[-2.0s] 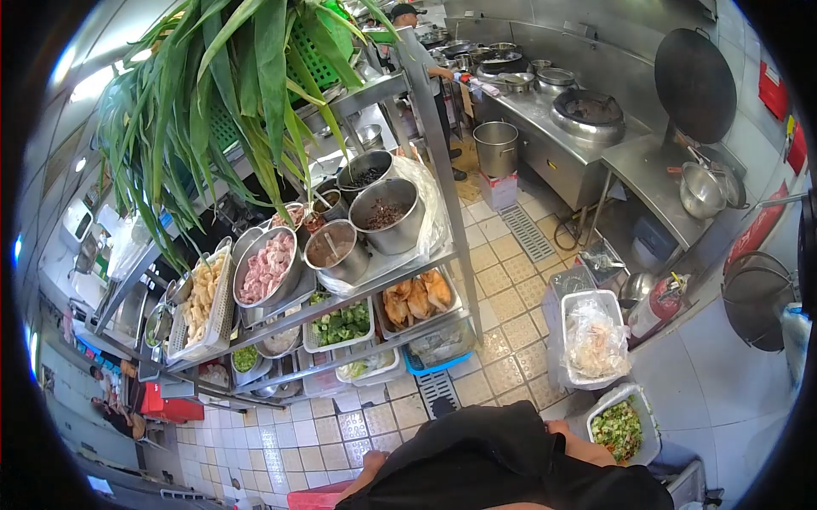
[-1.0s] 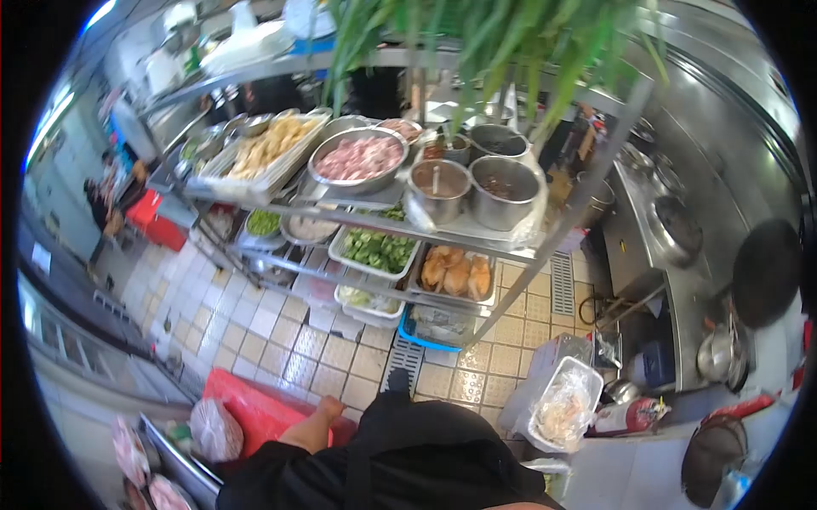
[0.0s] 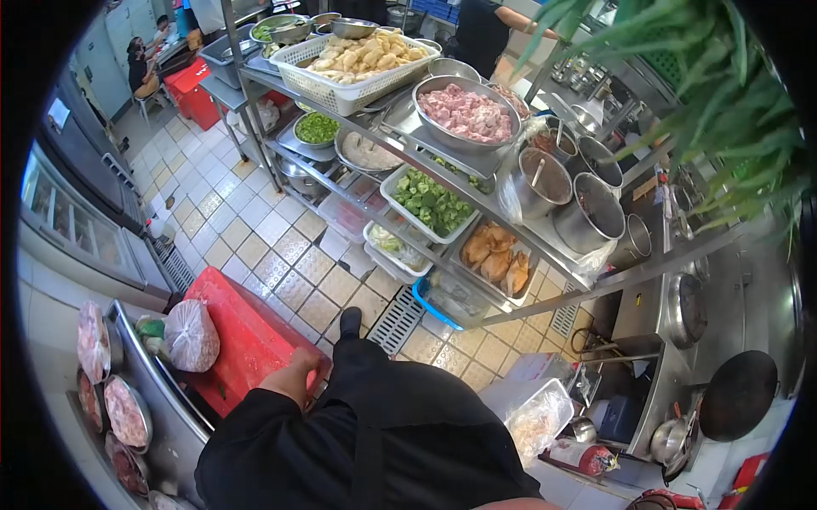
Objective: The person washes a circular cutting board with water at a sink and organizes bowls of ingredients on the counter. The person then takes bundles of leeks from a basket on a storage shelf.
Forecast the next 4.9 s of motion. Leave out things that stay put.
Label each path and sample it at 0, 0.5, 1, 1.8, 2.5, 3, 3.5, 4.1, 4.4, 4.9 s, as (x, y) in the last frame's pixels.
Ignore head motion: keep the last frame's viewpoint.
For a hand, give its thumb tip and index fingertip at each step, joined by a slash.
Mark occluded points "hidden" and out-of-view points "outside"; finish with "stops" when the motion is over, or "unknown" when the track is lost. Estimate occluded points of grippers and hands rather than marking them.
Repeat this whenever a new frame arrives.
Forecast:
left hand: (320, 359)/(313, 354) (308, 287)/(289, 271) (294, 277)/(276, 263) (293, 292)/(271, 289) (307, 280)/(307, 283) (323, 270)/(341, 267) (316, 285)/(331, 283) (312, 259)/(323, 281) (317, 253)/(324, 280) (307, 261)/(319, 272)
right hand: (469, 421)/(466, 420) (536, 276)/(529, 280) outside outside (553, 10)/(574, 14) (539, 1)/(564, 10) stops

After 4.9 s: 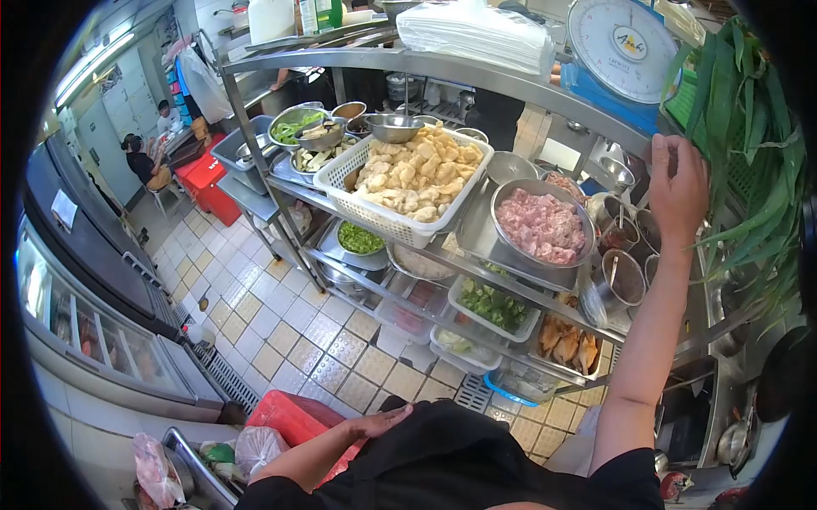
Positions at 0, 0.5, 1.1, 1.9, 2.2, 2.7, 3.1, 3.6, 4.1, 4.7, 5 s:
left hand: (412, 408)/(417, 406) (413, 403)/(423, 425) (419, 399)/(428, 409) (425, 408)/(419, 403) (426, 432)/(414, 426) (448, 463)/(443, 459) (476, 494)/(478, 492) (488, 509)/(480, 505) (547, 463)/(541, 458) (445, 416)/(436, 412) (440, 434)/(423, 417)
right hand: (659, 140)/(670, 146) (659, 142)/(670, 145) (657, 141)/(669, 144) (658, 140)/(667, 144) (656, 140)/(666, 143) (651, 165)/(661, 145) (645, 164)/(651, 145) (631, 148)/(651, 118) (660, 183)/(670, 167) (651, 153)/(666, 140) (660, 161)/(678, 158)

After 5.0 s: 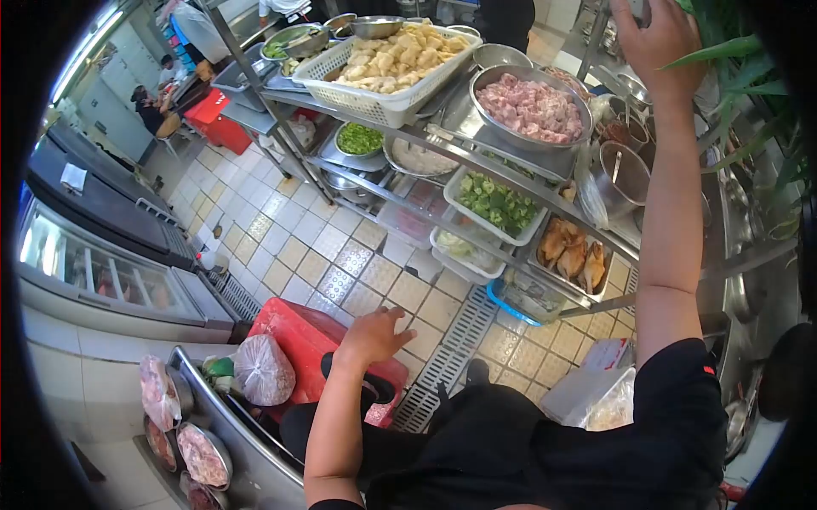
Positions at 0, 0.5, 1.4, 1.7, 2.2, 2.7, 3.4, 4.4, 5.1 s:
left hand: (410, 327)/(395, 309) (399, 316)/(385, 293) (402, 314)/(389, 293) (408, 314)/(394, 292) stops
right hand: outside outside/(647, 5) outside/(655, 13) outside/(655, 14) outside/(652, 1) outside/(644, 5) outside/(646, 3) outside outside

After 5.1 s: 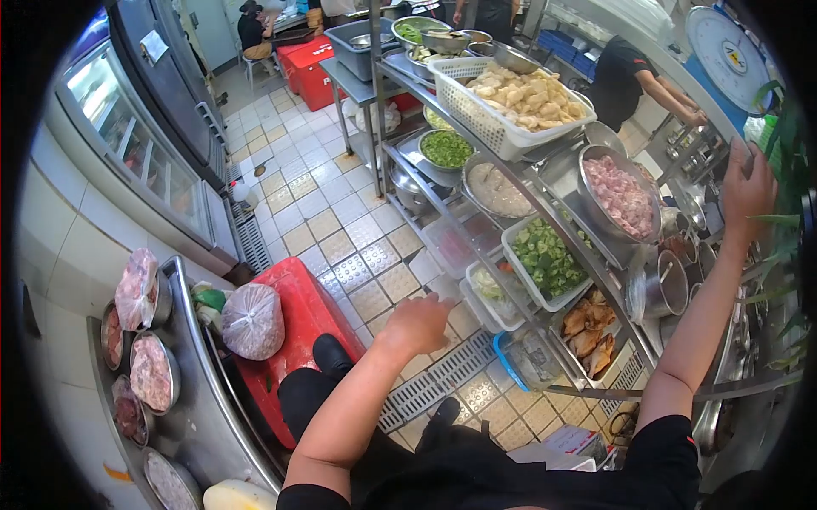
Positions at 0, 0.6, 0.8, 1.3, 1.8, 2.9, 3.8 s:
right hand: (738, 143)/(751, 145) (738, 142)/(751, 146) (738, 143)/(751, 148) (745, 152)/(758, 161) (744, 152)/(758, 161) (743, 151)/(757, 159) (736, 142)/(750, 145)

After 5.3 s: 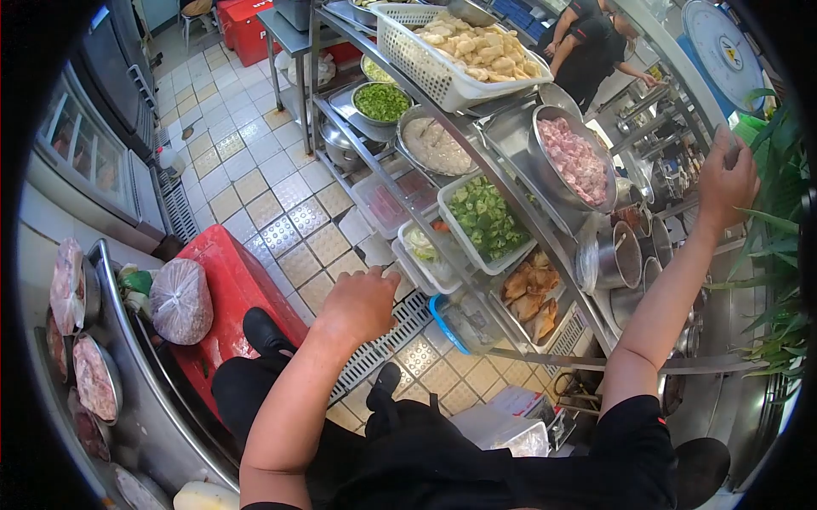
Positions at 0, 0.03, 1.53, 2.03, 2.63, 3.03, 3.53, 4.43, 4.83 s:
left hand: (392, 321)/(390, 281) (393, 321)/(390, 281) (402, 316)/(395, 283) (400, 316)/(394, 282) (401, 316)/(396, 285) (410, 318)/(403, 283) (415, 319)/(408, 284) (406, 312)/(400, 286) (395, 299)/(395, 286)

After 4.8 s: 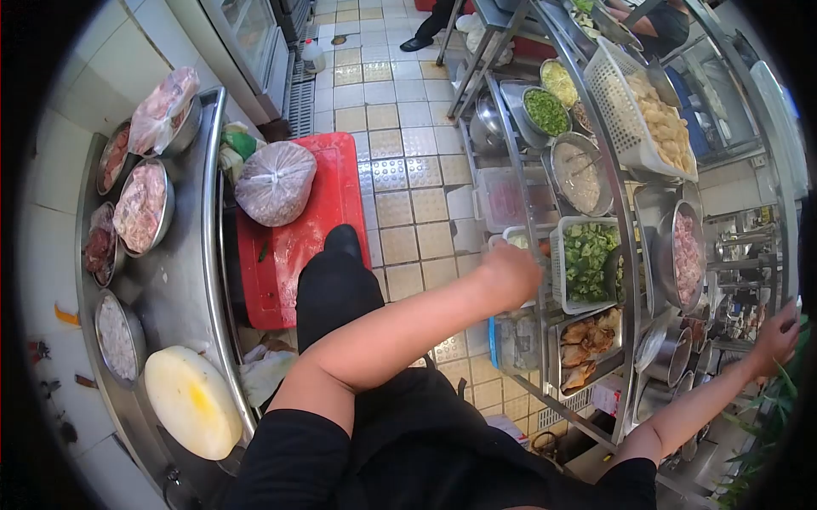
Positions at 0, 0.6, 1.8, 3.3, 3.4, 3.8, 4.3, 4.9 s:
left hand: (516, 290)/(519, 279) (516, 287)/(520, 272) (339, 369)/(336, 366) (212, 497)/(202, 487) outside/(207, 505) outside/(221, 509) outside outside
right hand: (791, 304)/(797, 309) (793, 304)/(799, 308) (788, 307)/(799, 309) (435, 281)/(425, 267) (357, 396)/(341, 382) (254, 382)/(256, 372) (166, 454)/(166, 445) (182, 368)/(178, 344)

